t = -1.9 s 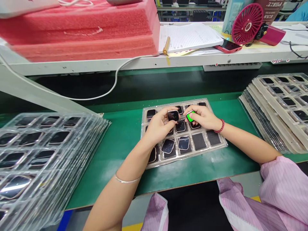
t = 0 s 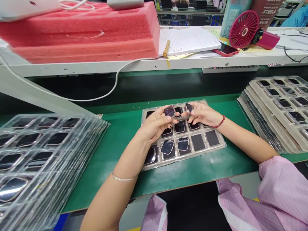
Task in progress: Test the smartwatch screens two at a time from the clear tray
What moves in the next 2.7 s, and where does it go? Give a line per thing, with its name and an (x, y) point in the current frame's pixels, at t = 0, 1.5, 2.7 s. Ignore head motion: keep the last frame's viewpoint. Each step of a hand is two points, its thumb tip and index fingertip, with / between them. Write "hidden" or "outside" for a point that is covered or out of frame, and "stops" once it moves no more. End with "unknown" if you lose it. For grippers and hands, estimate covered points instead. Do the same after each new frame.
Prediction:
square smartwatch with silver rim: (169, 112) (175, 118) (177, 122)
square smartwatch with silver rim: (189, 108) (189, 117) hidden
left hand: (174, 116)/(173, 109) (179, 123)/(180, 112) (176, 124)/(183, 115)
right hand: (189, 111)/(185, 108) (187, 122)/(183, 116) unknown

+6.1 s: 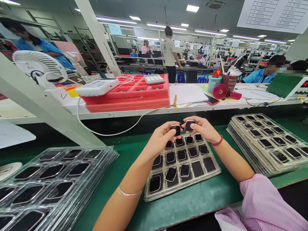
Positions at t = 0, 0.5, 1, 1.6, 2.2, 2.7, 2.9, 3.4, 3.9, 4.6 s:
square smartwatch with silver rim: (175, 130) hidden hidden (166, 122) (165, 120) (167, 122) (167, 123) (174, 127) (176, 129) (172, 124)
square smartwatch with silver rim: (190, 126) outside (216, 117) (190, 117) (192, 116) (195, 119) (193, 120) (188, 124) (186, 125) (189, 123)
right hand: (189, 126)/(183, 120) (237, 129)/(219, 116) (211, 124)/(201, 111) (189, 120)/(185, 113) (192, 122)/(188, 110) (199, 121)/(190, 114) (197, 124)/(188, 116) (190, 128)/(182, 121) (189, 129)/(181, 121) (188, 127)/(184, 119)

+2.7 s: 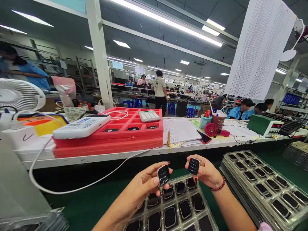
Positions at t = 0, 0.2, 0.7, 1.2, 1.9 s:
square smartwatch with silver rim: (164, 175) (164, 177) (170, 181) (171, 180) (165, 171)
square smartwatch with silver rim: (193, 167) (192, 169) (185, 175) (184, 175) (184, 167)
left hand: (164, 175)/(169, 164) (163, 177)/(168, 164) (170, 181)/(175, 169) (170, 181)/(173, 169) (169, 177)/(169, 162)
right hand: (198, 171)/(187, 160) (197, 175)/(185, 163) (190, 182)/(179, 169) (187, 181)/(177, 168) (183, 174)/(179, 162)

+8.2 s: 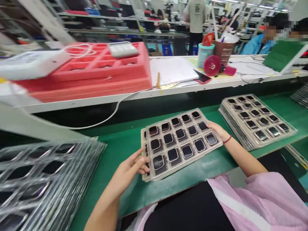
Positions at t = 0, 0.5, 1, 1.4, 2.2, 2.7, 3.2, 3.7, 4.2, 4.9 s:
clear tray of smartwatches: (180, 140) (174, 139) (171, 139) (172, 143) (172, 138) stops
square smartwatch with black screen: (154, 130) (146, 131) (143, 130) (146, 131) (146, 129) (158, 109) (158, 106) (160, 109) (161, 111) (159, 112)
square smartwatch with black screen: (166, 126) (158, 127) (156, 127) (159, 128) (160, 127) (173, 102) (171, 105) (173, 107) (174, 108) (174, 111)
left hand: (147, 156)/(146, 147) (143, 153)/(142, 144) (142, 156)/(141, 146) (144, 158)/(139, 145) (151, 129)/(150, 129) (156, 105)/(164, 100) (158, 107)/(162, 101) (163, 110)/(165, 107) (165, 113)/(166, 107) (164, 112)/(165, 111)
right hand: (206, 127)/(203, 124) (201, 125)/(198, 123) (199, 128)/(197, 125) (201, 130)/(196, 125) (158, 136)/(161, 129) (177, 100)/(169, 97) (172, 105)/(167, 100) (172, 110)/(167, 103) (172, 112)/(167, 105) (171, 111)/(167, 110)

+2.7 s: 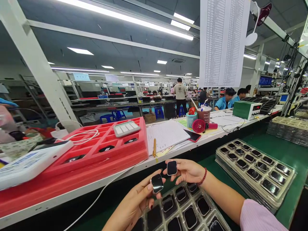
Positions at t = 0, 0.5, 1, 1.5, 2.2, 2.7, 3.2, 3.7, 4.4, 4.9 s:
square smartwatch with black screen: (172, 168) (170, 172) (172, 174) (173, 175) (174, 179) (172, 178) stops
left hand: (156, 180)/(162, 169) (157, 180)/(159, 169) (161, 182)/(163, 176) (164, 187)/(164, 176) (164, 186)/(164, 182) (164, 184)/(164, 180) (164, 185)/(161, 179) (162, 186)/(161, 178) (160, 179)/(162, 175) (162, 184)/(163, 176)
right hand: (176, 166)/(167, 163) (171, 174)/(165, 167) (171, 178)/(165, 170) (171, 181)/(165, 173) (170, 181)/(165, 179) (169, 181)/(165, 178) (172, 181)/(164, 172) (172, 183)/(164, 173) (172, 170)/(166, 173) (171, 179)/(165, 174)

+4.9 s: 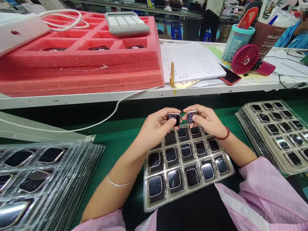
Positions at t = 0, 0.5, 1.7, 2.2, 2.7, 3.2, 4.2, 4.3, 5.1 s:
left hand: (180, 120)/(181, 112) (180, 120)/(181, 116) (180, 123)/(180, 114) (180, 125)/(180, 110) (181, 125)/(180, 110) (181, 125)/(180, 109) (174, 126)/(180, 111) (174, 127)/(180, 110) (181, 123)/(180, 109)
right hand: (190, 118)/(183, 111) (189, 118)/(183, 114) (190, 121)/(180, 112) (190, 124)/(181, 110) (190, 122)/(181, 112) (189, 122)/(181, 111) (192, 124)/(181, 112) (191, 124)/(180, 112) (190, 121)/(182, 111)

